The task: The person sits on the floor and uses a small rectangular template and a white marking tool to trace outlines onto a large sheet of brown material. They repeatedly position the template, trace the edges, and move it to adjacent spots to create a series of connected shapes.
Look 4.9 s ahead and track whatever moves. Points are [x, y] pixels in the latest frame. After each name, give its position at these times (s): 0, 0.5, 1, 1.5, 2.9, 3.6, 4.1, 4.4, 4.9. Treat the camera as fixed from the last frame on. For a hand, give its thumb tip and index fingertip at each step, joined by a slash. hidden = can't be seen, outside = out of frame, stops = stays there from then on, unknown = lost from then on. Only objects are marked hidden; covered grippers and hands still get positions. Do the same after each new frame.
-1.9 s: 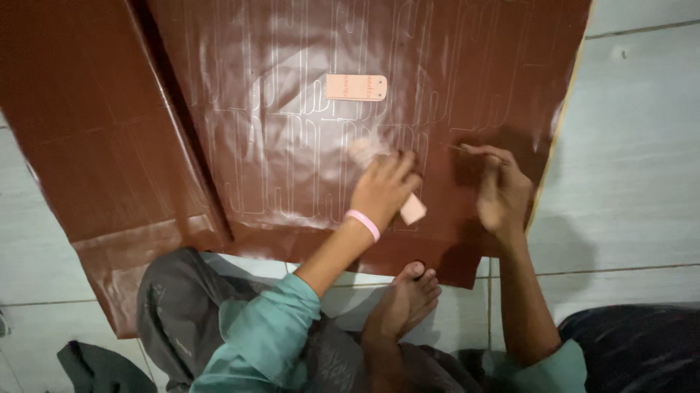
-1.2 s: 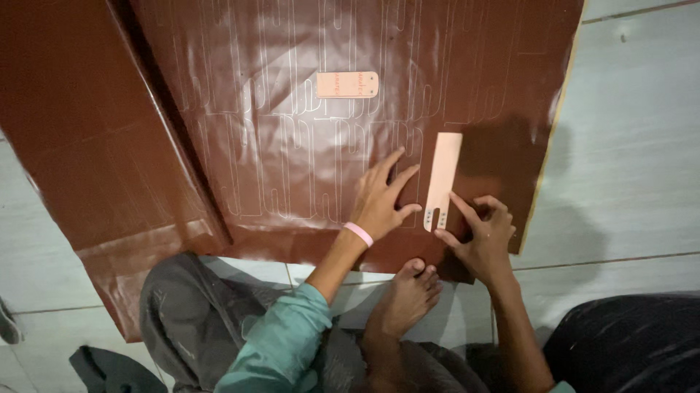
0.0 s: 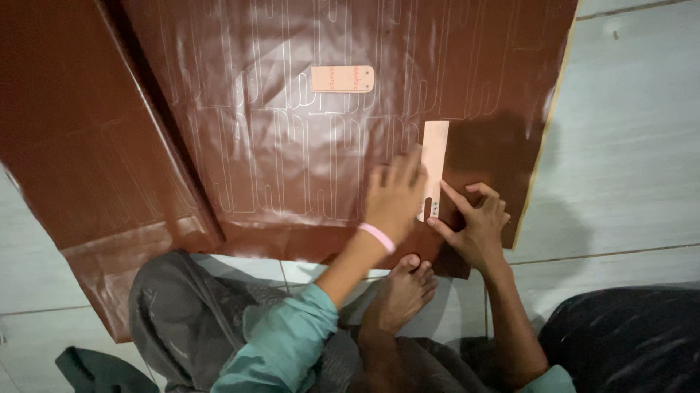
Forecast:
thin marking pen: hidden hidden hidden [437, 118] [441, 228] [443, 231] [448, 216] [448, 208] [435, 214]
left hand: [410, 204]/[420, 168] [449, 239]/[461, 207] [432, 226]/[450, 201] [418, 207]/[450, 182] [416, 213]/[428, 193] [417, 212]/[429, 193] [413, 220]/[430, 192] stops
right hand: [432, 226]/[445, 188] [438, 229]/[426, 225] [432, 226]/[423, 221] [453, 125]/[437, 119] [455, 244]/[438, 225] [459, 259]/[449, 239] [464, 231]/[456, 219] [462, 222]/[456, 212] [449, 222]/[441, 214]

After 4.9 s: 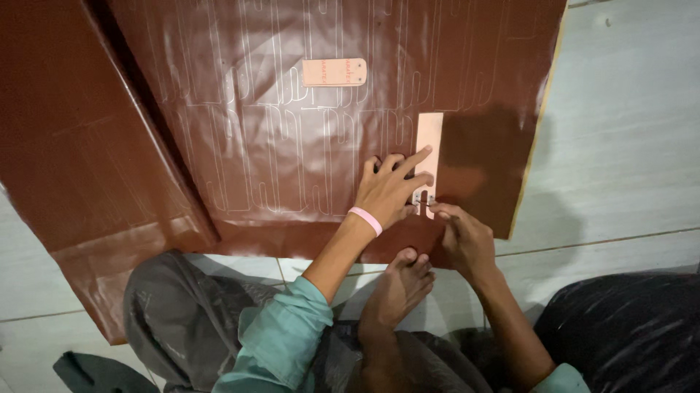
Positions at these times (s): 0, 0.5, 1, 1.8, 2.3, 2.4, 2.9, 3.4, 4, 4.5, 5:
long pink slotted template: [427, 164] [390, 169] [462, 173] [458, 166] [458, 166] [459, 165] [458, 164] [455, 166] [460, 163] stops
thin marking pen: [431, 206] hidden hidden hidden hidden hidden [541, 166] [510, 142] [470, 112] [483, 134] [487, 134]
left hand: [409, 212]/[427, 185] [408, 172]/[417, 157] [451, 189]/[443, 161] [444, 205]/[449, 156] [443, 204]/[449, 155] [444, 204]/[450, 156] [450, 206]/[463, 184] [453, 218]/[464, 202] [458, 187]/[458, 170] [441, 200]/[455, 155] [443, 202]/[467, 138]
right hand: [445, 214]/[437, 207] [486, 213]/[477, 204] [469, 227]/[488, 194] [460, 223]/[469, 188] [461, 222]/[469, 185] [461, 222]/[469, 185] [510, 176]/[519, 158] [462, 222]/[453, 215] [485, 124]/[475, 110] [499, 148]/[490, 128] [507, 157]/[495, 137]

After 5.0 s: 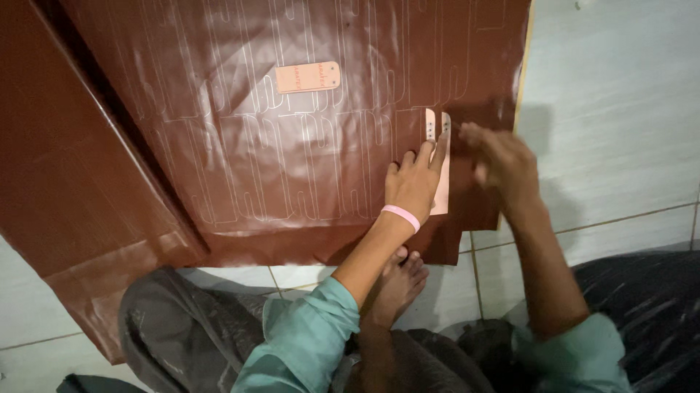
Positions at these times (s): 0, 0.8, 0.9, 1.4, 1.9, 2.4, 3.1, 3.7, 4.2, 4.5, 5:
long pink slotted template: [440, 162] [438, 162] [437, 161] [436, 161] [438, 162] [437, 162] [438, 162] [432, 156] [471, 148] stops
thin marking pen: [462, 129] [464, 201] [469, 169] [461, 131] [460, 126] [445, 136] [443, 124] [530, 190] hidden hidden hidden
left hand: [425, 199]/[441, 134] [425, 198]/[441, 141] [424, 201]/[441, 150] [421, 197]/[439, 150] [425, 201]/[442, 151] [423, 198]/[441, 153] [423, 188]/[449, 162] [436, 150]/[422, 136] [460, 191]/[456, 142] [460, 201]/[459, 143] [460, 202]/[459, 144]
right hand: [483, 150]/[469, 131] [484, 213]/[472, 209] [490, 183]/[478, 173] [484, 140]/[474, 133] [479, 134]/[470, 128] [460, 138]/[452, 132] [463, 123]/[454, 121] [568, 187]/[547, 186] [480, 206]/[488, 187] [480, 208]/[485, 195] [480, 207]/[485, 193]

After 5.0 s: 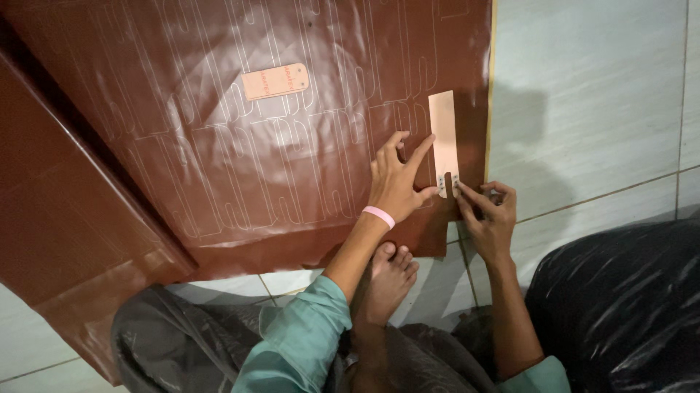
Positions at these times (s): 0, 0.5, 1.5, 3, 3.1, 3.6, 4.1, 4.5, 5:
thin marking pen: hidden hidden hidden hidden hidden [470, 90] [468, 109] [472, 202] [463, 190]
left hand: [439, 195]/[432, 138] [439, 189]/[433, 137] [439, 184]/[441, 148] [449, 192]/[476, 163] [444, 185]/[476, 158] [462, 182]/[460, 163] [437, 189]/[452, 175] [439, 189]/[455, 177] [439, 194]/[455, 166]
right hand: [460, 199]/[464, 184] [458, 199]/[463, 184] [458, 201]/[462, 186] [458, 170]/[443, 160] [458, 143]/[448, 129] [485, 96]/[475, 89] [489, 130]/[476, 113] [489, 214]/[478, 202] [480, 202]/[466, 189]

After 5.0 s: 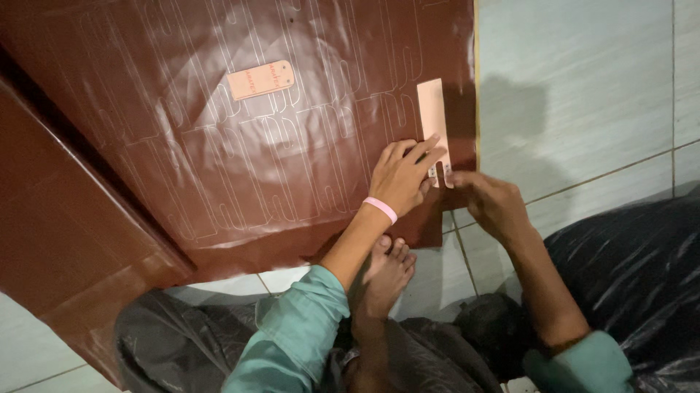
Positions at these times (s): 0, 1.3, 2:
right hand: [470, 188]/[455, 177] [480, 175]/[473, 169] [468, 182]/[456, 174]

